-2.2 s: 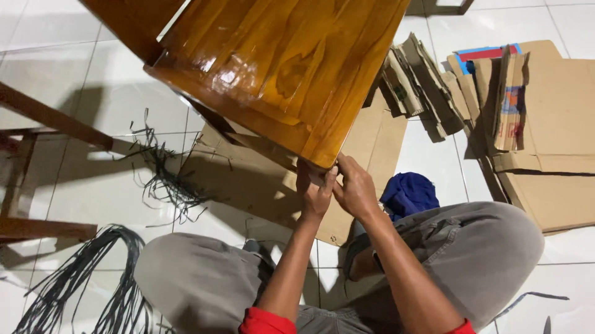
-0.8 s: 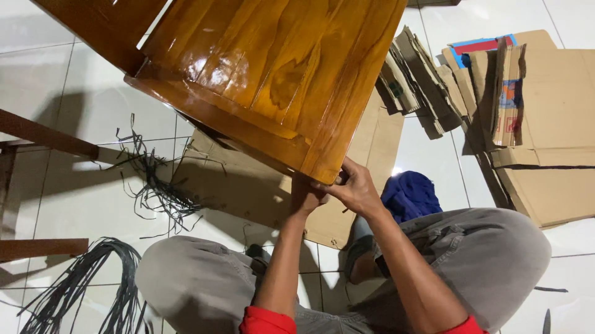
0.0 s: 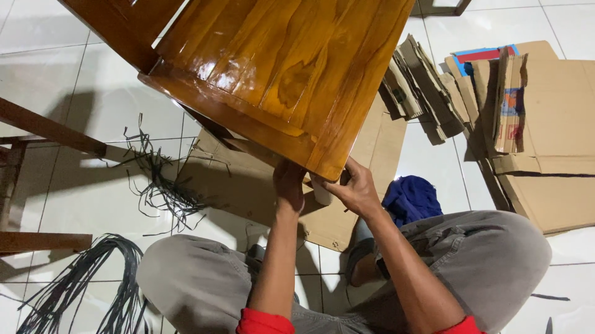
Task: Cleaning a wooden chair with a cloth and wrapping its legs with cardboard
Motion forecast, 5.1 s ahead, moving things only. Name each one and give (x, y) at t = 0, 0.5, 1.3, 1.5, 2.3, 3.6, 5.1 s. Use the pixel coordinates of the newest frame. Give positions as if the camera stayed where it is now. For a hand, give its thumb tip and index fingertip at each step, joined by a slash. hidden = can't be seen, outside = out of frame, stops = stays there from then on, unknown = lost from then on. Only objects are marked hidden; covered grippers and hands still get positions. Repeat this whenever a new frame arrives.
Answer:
black plastic tie string: hidden (303, 181) (319, 186) (329, 184) (325, 188) (321, 188) (320, 187)
folded cardboard sleeve: (321, 192) (321, 192) (316, 184) stops
left hand: (297, 163)/(300, 160) (297, 205)/(295, 194) (317, 186)/(320, 188) (321, 186)/(323, 185) (332, 189)/(329, 187) (323, 200)/(326, 195) (308, 186)/(317, 185)
right hand: (321, 181)/(329, 170) (323, 184)/(334, 175) (328, 184)/(339, 164) (339, 185)/(337, 173) (334, 212)/(328, 198) (321, 187)/(325, 192) (328, 191)/(327, 191)

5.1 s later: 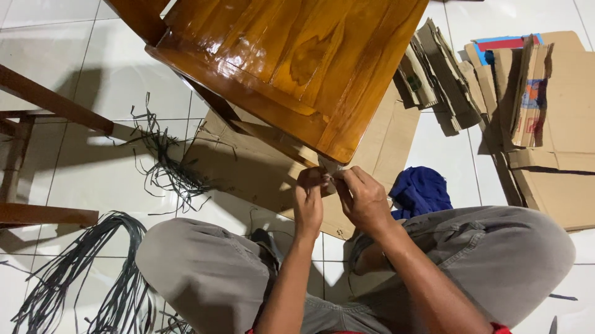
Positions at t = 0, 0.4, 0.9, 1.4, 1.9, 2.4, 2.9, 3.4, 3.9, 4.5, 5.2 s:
left hand: (316, 175)/(325, 174) (320, 178)/(326, 169) (327, 179)/(328, 169) (329, 184)/(323, 180) (317, 177)/(312, 174) (316, 175)/(308, 178) (313, 178)/(303, 186) (327, 188)/(327, 181) (320, 178)/(322, 177) (328, 172)/(324, 172) (326, 166)/(329, 170)
right hand: (337, 181)/(336, 181) (337, 177)/(339, 175) (337, 181)/(336, 178) (348, 179)/(345, 173) (354, 161)/(359, 164) (353, 168)/(358, 171) (358, 166)/(360, 163) (335, 175)/(336, 174) (336, 170)/(334, 170) stops

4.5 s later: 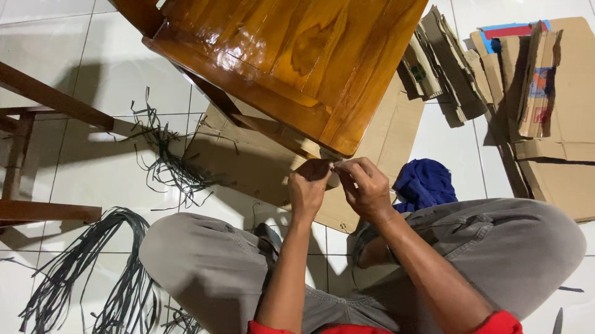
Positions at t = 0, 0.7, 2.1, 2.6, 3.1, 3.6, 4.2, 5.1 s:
black plastic tie string: (332, 165) (333, 165) (338, 161) (335, 166) (336, 165) (336, 163) (345, 164) (338, 166)
left hand: (331, 168)/(327, 168) (329, 162)/(332, 166) (336, 162)/(332, 163) (335, 167)/(333, 179) (334, 165)/(334, 172) (332, 166)/(331, 167) (333, 162)/(330, 159) (343, 168)/(338, 165)
right hand: (341, 168)/(337, 168) (343, 167)/(338, 169) (342, 167)/(341, 165) (338, 167)/(336, 165) (339, 169)/(339, 165) (340, 168)/(340, 165) (354, 168)/(363, 164) (337, 185)/(335, 182)

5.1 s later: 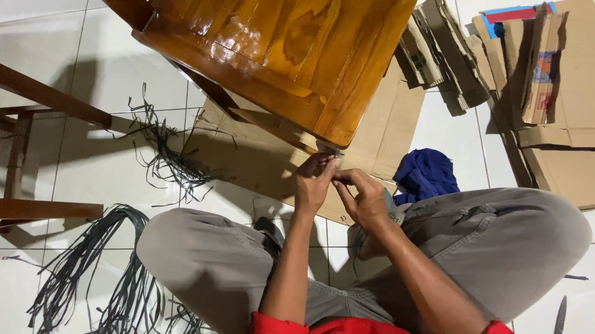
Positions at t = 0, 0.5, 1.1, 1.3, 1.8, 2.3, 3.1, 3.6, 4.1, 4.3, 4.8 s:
black plastic tie string: (336, 160) (327, 147) stops
black plastic tie string: hidden hidden hidden hidden hidden hidden hidden (321, 188) (330, 180) (354, 161) (348, 143)
left hand: (341, 162)/(336, 159) (331, 152)/(323, 154) (330, 168)/(328, 180) (331, 168)/(327, 181) (289, 165)/(281, 149) (255, 171)/(252, 164) (251, 159)/(252, 155) (316, 195)/(315, 196) (323, 200)/(322, 193) (310, 164)/(310, 161) (311, 138)/(308, 131)
right hand: (335, 180)/(333, 176) (347, 167)/(357, 155) (336, 166)/(345, 141) (337, 169)/(347, 144) (320, 208)/(320, 196) (309, 234)/(305, 208) (300, 237)/(303, 207) (324, 181)/(321, 185) (342, 176)/(346, 182) (374, 160)/(376, 164) (340, 142)/(344, 143)

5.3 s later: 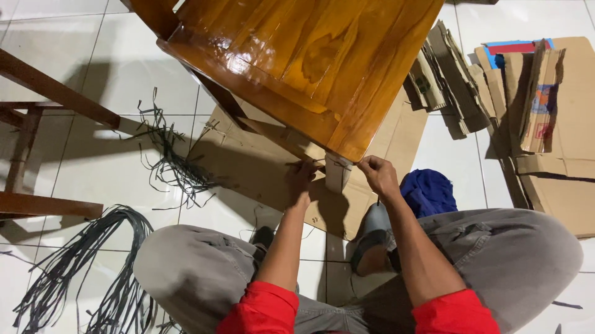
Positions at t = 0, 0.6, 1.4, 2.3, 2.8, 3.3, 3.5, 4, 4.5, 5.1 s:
black plastic tie string: (353, 164) (340, 195) (341, 195) (340, 188) stops
left hand: (310, 160)/(309, 163) (325, 193)/(327, 186) (342, 196)/(338, 193) (342, 191)/(340, 190) (339, 198)/(337, 195) (327, 205)/(326, 195) (334, 194)/(325, 195) (328, 197)/(324, 194) (328, 192)/(326, 193) (322, 184)/(324, 184)
right hand: (358, 165)/(359, 168) (351, 187)/(345, 188) (353, 190)/(355, 186) (338, 201)/(338, 202) (336, 193)/(337, 192) stops

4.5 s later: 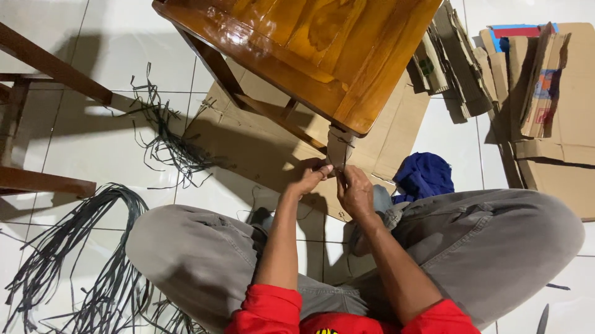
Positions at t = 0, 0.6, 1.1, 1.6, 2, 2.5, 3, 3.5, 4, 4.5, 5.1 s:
left hand: (330, 174)/(327, 174) (324, 167)/(326, 167) (343, 163)/(338, 169) (338, 176)/(335, 172) (333, 170)/(326, 175) (332, 167)/(327, 173) (336, 180)/(344, 176) (330, 172)/(335, 168) (331, 175)/(339, 171) (334, 175)/(340, 172) (327, 168)/(336, 168)
right hand: (338, 175)/(338, 175) (339, 170)/(341, 175) (342, 171)/(343, 169) (340, 173)/(342, 172) (347, 171)/(349, 169) (356, 163)/(358, 164) (350, 171)/(353, 174) (356, 163)/(356, 169) (353, 166)/(353, 169) (345, 170)/(343, 165) (344, 168)/(342, 166)

